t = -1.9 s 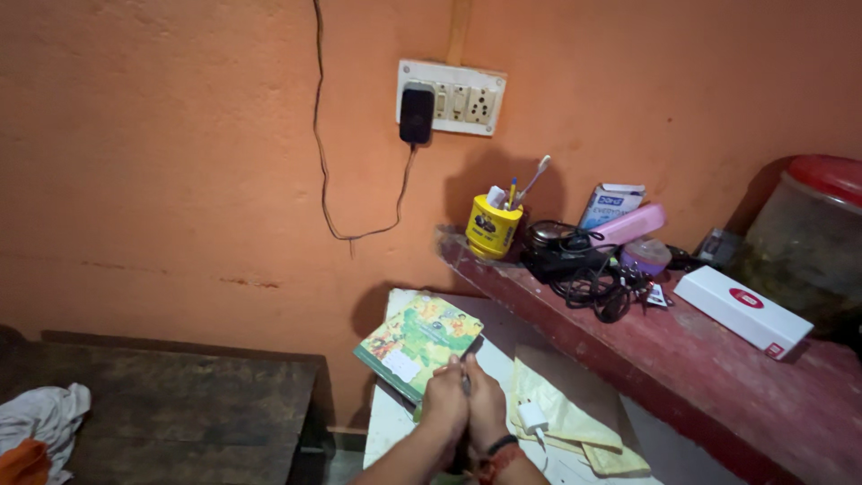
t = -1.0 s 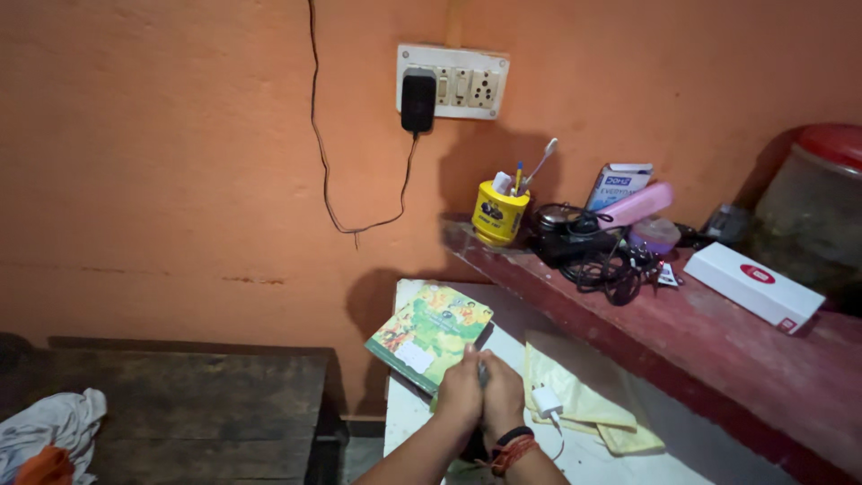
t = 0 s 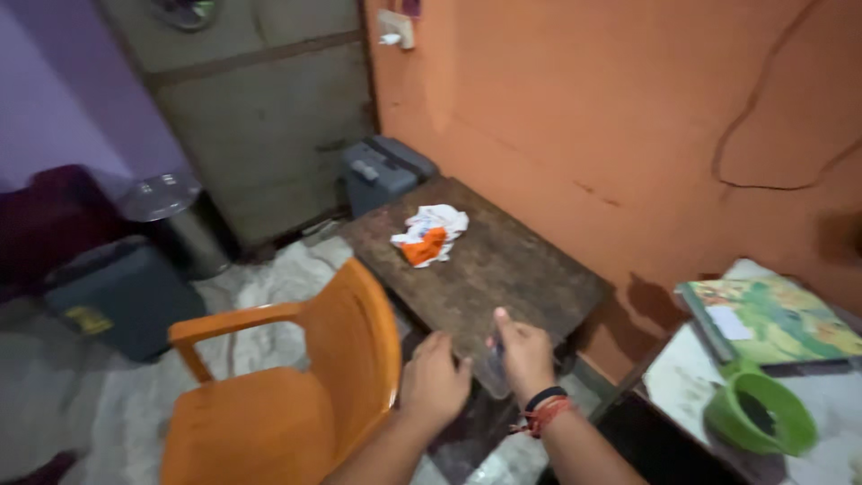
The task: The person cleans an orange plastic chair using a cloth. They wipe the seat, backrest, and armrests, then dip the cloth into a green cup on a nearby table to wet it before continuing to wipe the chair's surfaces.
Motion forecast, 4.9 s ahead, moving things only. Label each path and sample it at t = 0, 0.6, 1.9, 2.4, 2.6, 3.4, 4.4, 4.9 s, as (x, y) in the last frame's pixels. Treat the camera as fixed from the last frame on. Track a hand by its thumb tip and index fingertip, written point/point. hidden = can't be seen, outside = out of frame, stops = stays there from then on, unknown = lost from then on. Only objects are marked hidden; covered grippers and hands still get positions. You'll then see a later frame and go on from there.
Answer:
orange plastic chair: (299, 388) (299, 388) (154, 481) outside (133, 477) (117, 484) outside outside
dark grey cloth: (496, 350) (406, 373) (202, 484) (200, 421) (204, 406) (135, 478) (219, 420) (172, 477)
left hand: (470, 362)/(448, 334) (351, 454)/(354, 452) outside outside outside outside outside outside
right hand: (503, 314)/(495, 339) (399, 384)/(410, 362) outside/(197, 481) (204, 424)/(193, 413) (207, 409)/(208, 401) (137, 484)/(135, 474) (210, 431)/(212, 418) (177, 483)/(177, 456)

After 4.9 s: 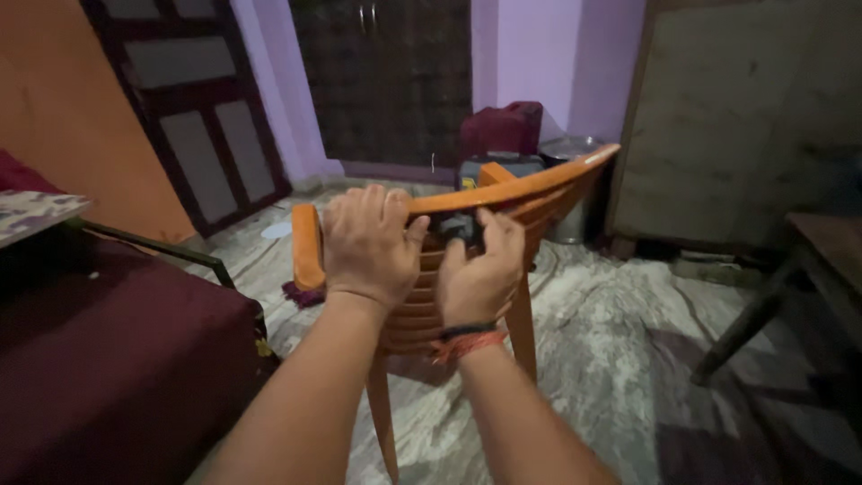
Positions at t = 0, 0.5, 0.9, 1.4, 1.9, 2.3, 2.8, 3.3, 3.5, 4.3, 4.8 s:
orange plastic chair: (428, 283) (442, 268) (464, 256) (462, 259) (483, 250) (492, 240) (481, 228) (467, 238) (470, 230) (449, 227) (453, 226)
dark grey cloth: (461, 230) (507, 210) (569, 199) (460, 221) (468, 223) (426, 219) (374, 215) hidden hidden hidden hidden
left hand: (430, 218)/(400, 202) (429, 234)/(395, 178) (418, 241)/(393, 182) (415, 237)/(396, 183) (421, 237)/(403, 184) (400, 227)/(393, 168) (337, 213)/(345, 187) (348, 225)/(350, 198) (343, 231)/(355, 211) (344, 227)/(345, 209) (338, 220)/(338, 202)
right hand: (460, 242)/(480, 212) (498, 211)/(528, 185) (558, 207)/(579, 177) (484, 239)/(495, 201) (453, 238)/(479, 201) (449, 226)/(450, 201) (376, 230)/(388, 201) (369, 295)/(355, 262) (368, 275)/(355, 234) (358, 306)/(345, 269) (376, 314)/(371, 287)

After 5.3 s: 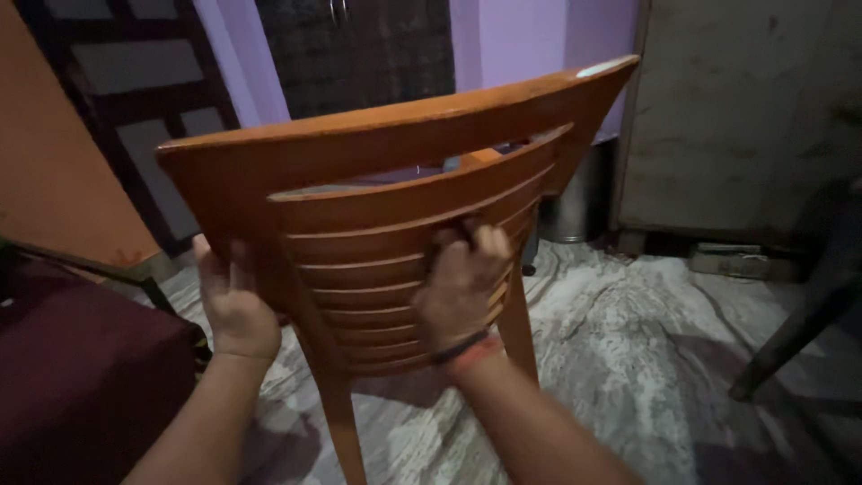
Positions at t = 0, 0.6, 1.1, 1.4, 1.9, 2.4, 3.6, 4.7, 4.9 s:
orange plastic chair: (397, 249) (409, 248) (399, 251) (408, 249) (437, 237) (422, 239) (430, 238) (403, 237) (403, 237)
dark grey cloth: (451, 240) (564, 216) (556, 213) (509, 241) (421, 294) (515, 267) (458, 321) (508, 327) (471, 346)
left hand: (230, 240)/(241, 224) (230, 257)/(224, 233) (240, 263)/(218, 236) (246, 268)/(234, 232) (393, 326)/(397, 279) (411, 351)/(433, 305) (397, 367)/(405, 325) (355, 338)/(315, 330) (370, 345)/(342, 354)
right hand: (434, 270)/(439, 248) (550, 230)/(560, 203) (538, 231)/(563, 202) (394, 312)/(427, 282) (418, 306)/(450, 271) (499, 291)/(526, 257) (463, 333)/(486, 292) (495, 335)/(502, 316) (479, 334)/(477, 327)

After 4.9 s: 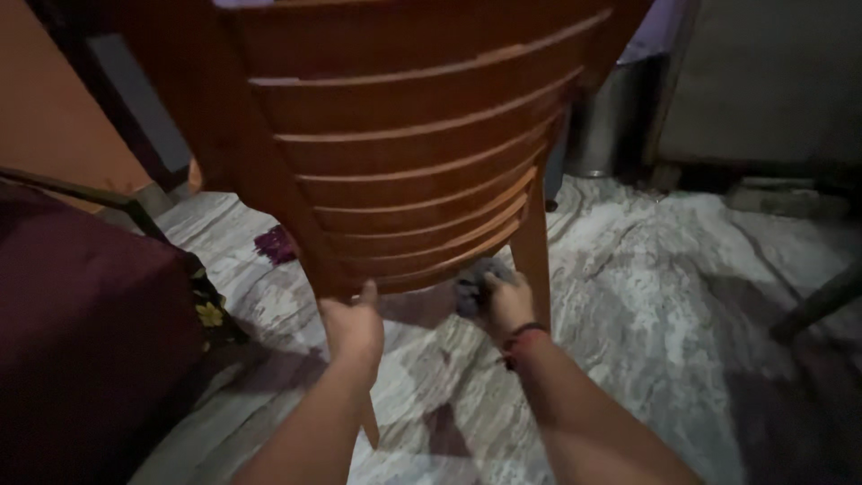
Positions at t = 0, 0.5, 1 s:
dark grey cloth: (478, 284) (457, 265) (447, 278)
left hand: (368, 282)/(338, 291) (354, 294)/(353, 294) (404, 270)/(406, 277)
right hand: (487, 272)/(485, 265) (471, 233)/(471, 233) (458, 245)/(466, 251)

